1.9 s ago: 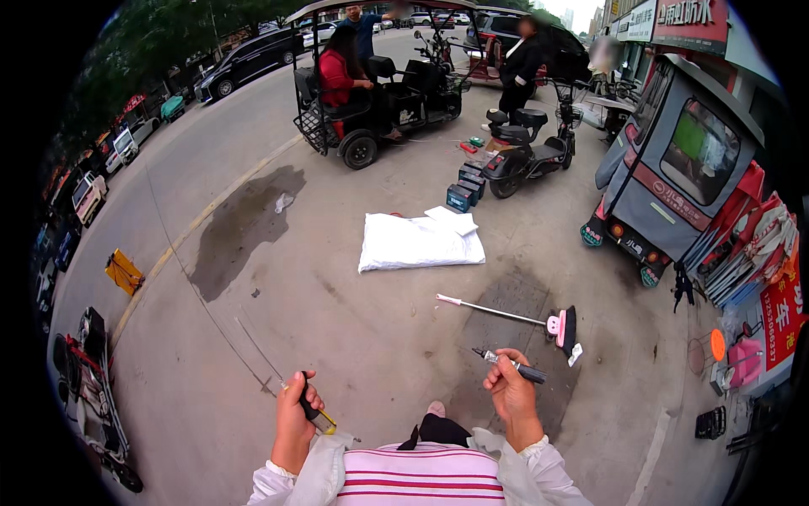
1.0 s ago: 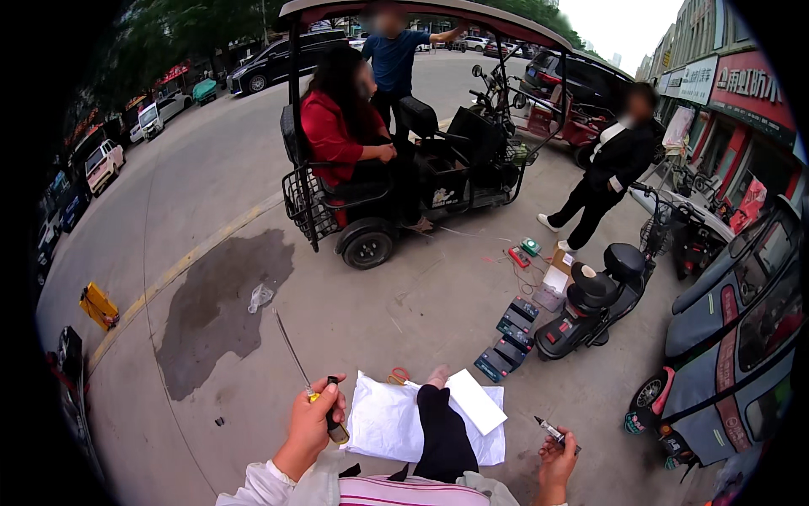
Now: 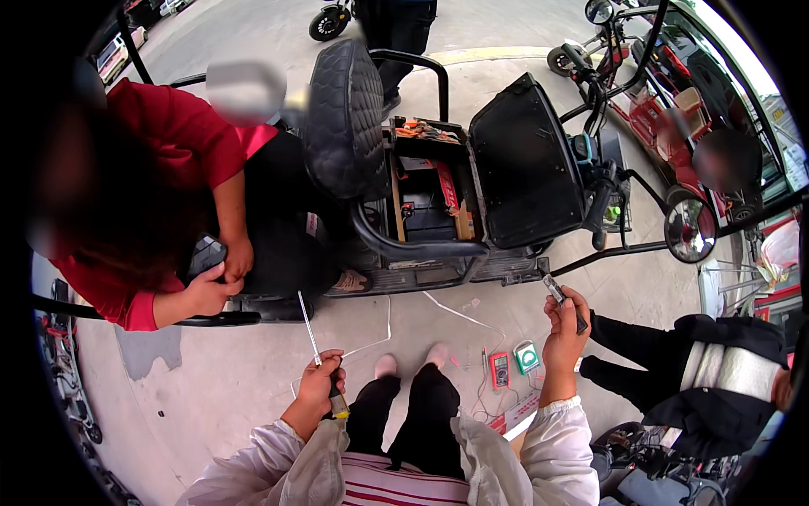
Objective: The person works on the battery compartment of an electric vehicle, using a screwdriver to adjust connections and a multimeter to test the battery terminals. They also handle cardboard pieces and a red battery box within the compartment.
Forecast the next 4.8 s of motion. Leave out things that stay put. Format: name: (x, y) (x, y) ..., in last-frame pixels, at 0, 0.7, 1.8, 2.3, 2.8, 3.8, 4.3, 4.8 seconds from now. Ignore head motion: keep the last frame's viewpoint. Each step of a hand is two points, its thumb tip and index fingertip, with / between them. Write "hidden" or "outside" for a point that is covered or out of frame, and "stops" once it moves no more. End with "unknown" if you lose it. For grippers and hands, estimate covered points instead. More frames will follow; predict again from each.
yellow and black screwdriver: (322, 367) (372, 264) (398, 280) stops
black and silver marker pen: (562, 301) (423, 201) (424, 206) (428, 205) (436, 202) (432, 203) stops
left hand: (336, 359)/(341, 354) (372, 254)/(375, 260) (406, 275)/(408, 283) stops
right hand: (569, 300)/(564, 289) (421, 203)/(422, 194) (422, 208)/(423, 200) (426, 207)/(427, 199) (432, 204)/(435, 197) unknown

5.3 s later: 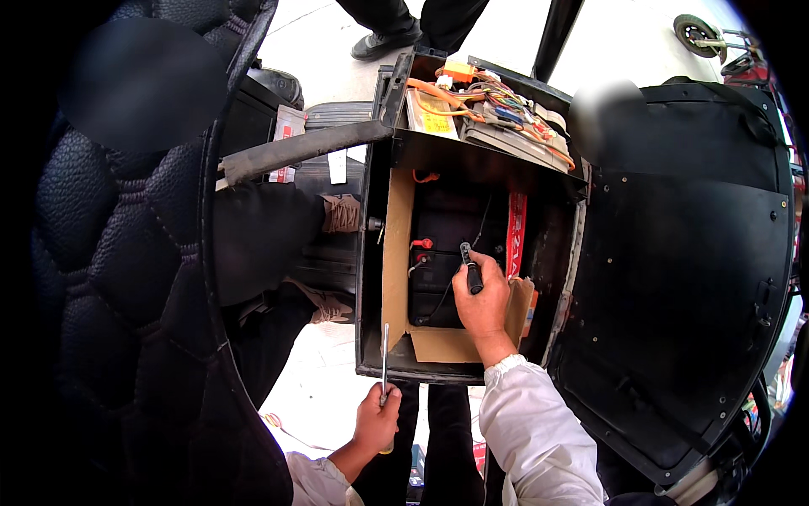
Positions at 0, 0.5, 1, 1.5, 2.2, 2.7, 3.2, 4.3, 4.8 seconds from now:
yellow and black screwdriver: (383, 392) (384, 393) (386, 395) (385, 392) (391, 399) (387, 401) (387, 397) (390, 408) (390, 411)
black and silver marker pen: (471, 268) (474, 265) (481, 272) (485, 261) (475, 272) (474, 263) (473, 261) (457, 332) (457, 337)
right hand: (465, 268)/(474, 255) (467, 265)/(476, 252) (475, 271)/(487, 256) (481, 260)/(489, 248) (468, 275)/(477, 257) (467, 264)/(475, 247) (467, 261)/(477, 246) (454, 337)/(461, 323) (454, 339)/(461, 328)

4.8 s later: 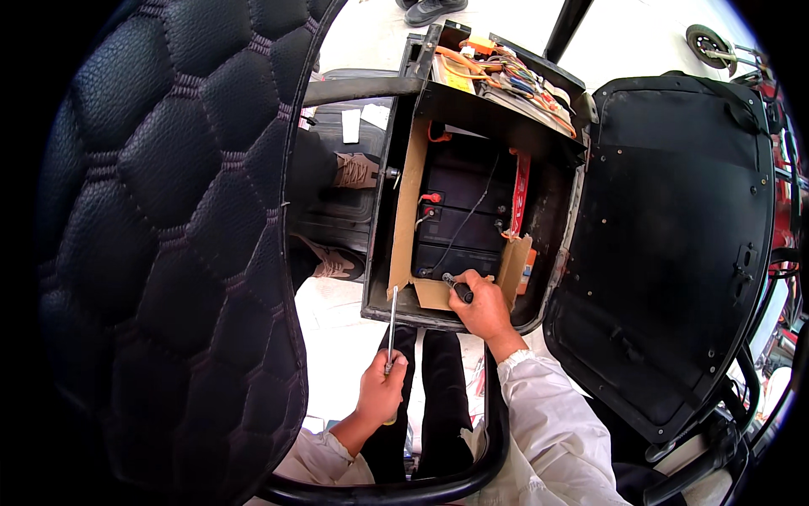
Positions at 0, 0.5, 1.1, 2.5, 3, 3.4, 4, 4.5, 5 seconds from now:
yellow and black screwdriver: (389, 359) (392, 359) (390, 345) (375, 416) (345, 433) (284, 497) outside outside (230, 490)
black and silver marker pen: (459, 288) (465, 282) (495, 307) (456, 316) (408, 322) (411, 393) (322, 414) (277, 371) (284, 381)
left hand: (403, 358)/(404, 363) (405, 359)/(405, 365) (408, 350)/(416, 332) (393, 410)/(402, 396) (354, 421)/(355, 420) (290, 498)/(295, 494) outside outside/(224, 503) (224, 484)/(228, 480)
right hand: (455, 289)/(462, 280) (460, 287)/(468, 277) (528, 308)/(512, 315) (451, 420)/(451, 404) (603, 472)/(612, 439) outside outside (215, 468)/(214, 459) (262, 450)/(270, 444)

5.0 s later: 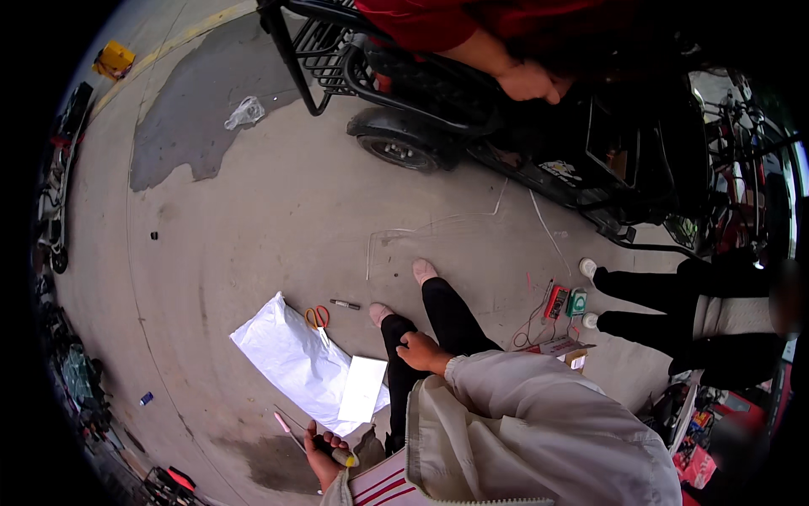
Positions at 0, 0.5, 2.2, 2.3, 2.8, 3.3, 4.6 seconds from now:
yellow and black screwdriver: (316, 440) (406, 323) (560, 230) (556, 211) (581, 159) (585, 175) (578, 150)
pink pen: hidden hidden (670, 265) (672, 220) (619, 159) (644, 168) (603, 162)
left hand: (307, 430)/(314, 422) (415, 342)/(409, 323) (566, 243)/(561, 239) (561, 218)/(556, 216) (587, 168)/(584, 166) (592, 181)/(590, 188) (584, 156)/(579, 152)
right hand: (399, 345)/(406, 339) (511, 341)/(507, 344) (665, 254)/(666, 257) (666, 204)/(666, 203) (611, 151)/(612, 152) (635, 160)/(633, 160) (595, 152)/(597, 154)

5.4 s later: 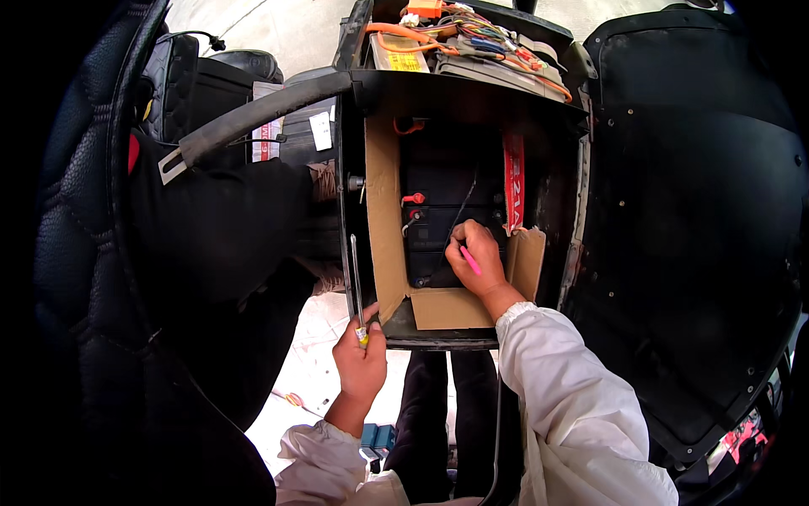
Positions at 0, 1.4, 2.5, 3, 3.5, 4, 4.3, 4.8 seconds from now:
yellow and black screwdriver: (360, 319) (366, 319) (367, 315) (428, 278) stops
left hand: (376, 327)/(377, 309) (378, 325)/(379, 309) (389, 324)/(393, 306) (437, 273)/(458, 250) stops

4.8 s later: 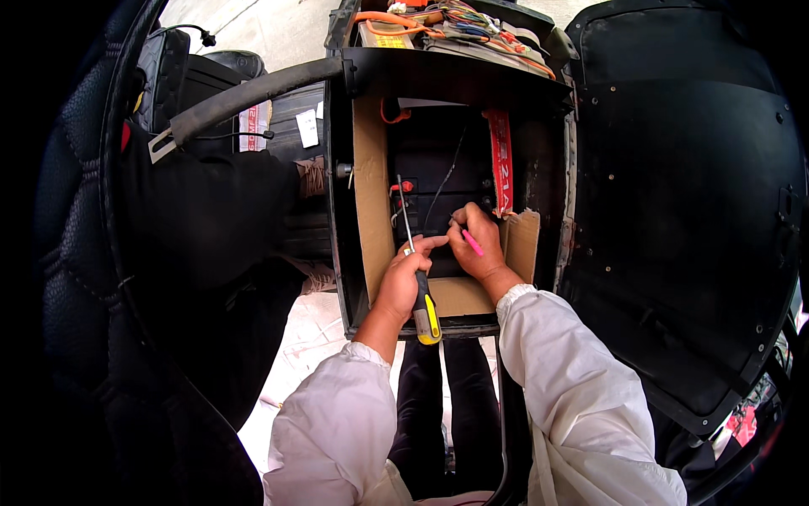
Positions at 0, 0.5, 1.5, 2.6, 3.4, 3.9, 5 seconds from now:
yellow and black screwdriver: (416, 264) (415, 263) (414, 263) (563, 344) (582, 428) (571, 426) (482, 344)
pink pen: (469, 239) (470, 242) (477, 242) (562, 414) (574, 474) (567, 470) (459, 381)
left hand: (425, 259)/(443, 239) (424, 258)/(443, 239) (423, 258)/(441, 239) (482, 268)/(481, 229) (462, 244)/(431, 206) (471, 237)/(438, 208) (359, 457)/(362, 449)
right hand: (454, 225)/(461, 219) (457, 229)/(463, 222) (464, 227)/(470, 222) (551, 374)/(562, 352) (570, 445)/(575, 432) (560, 444)/(567, 432) (471, 391)/(492, 370)

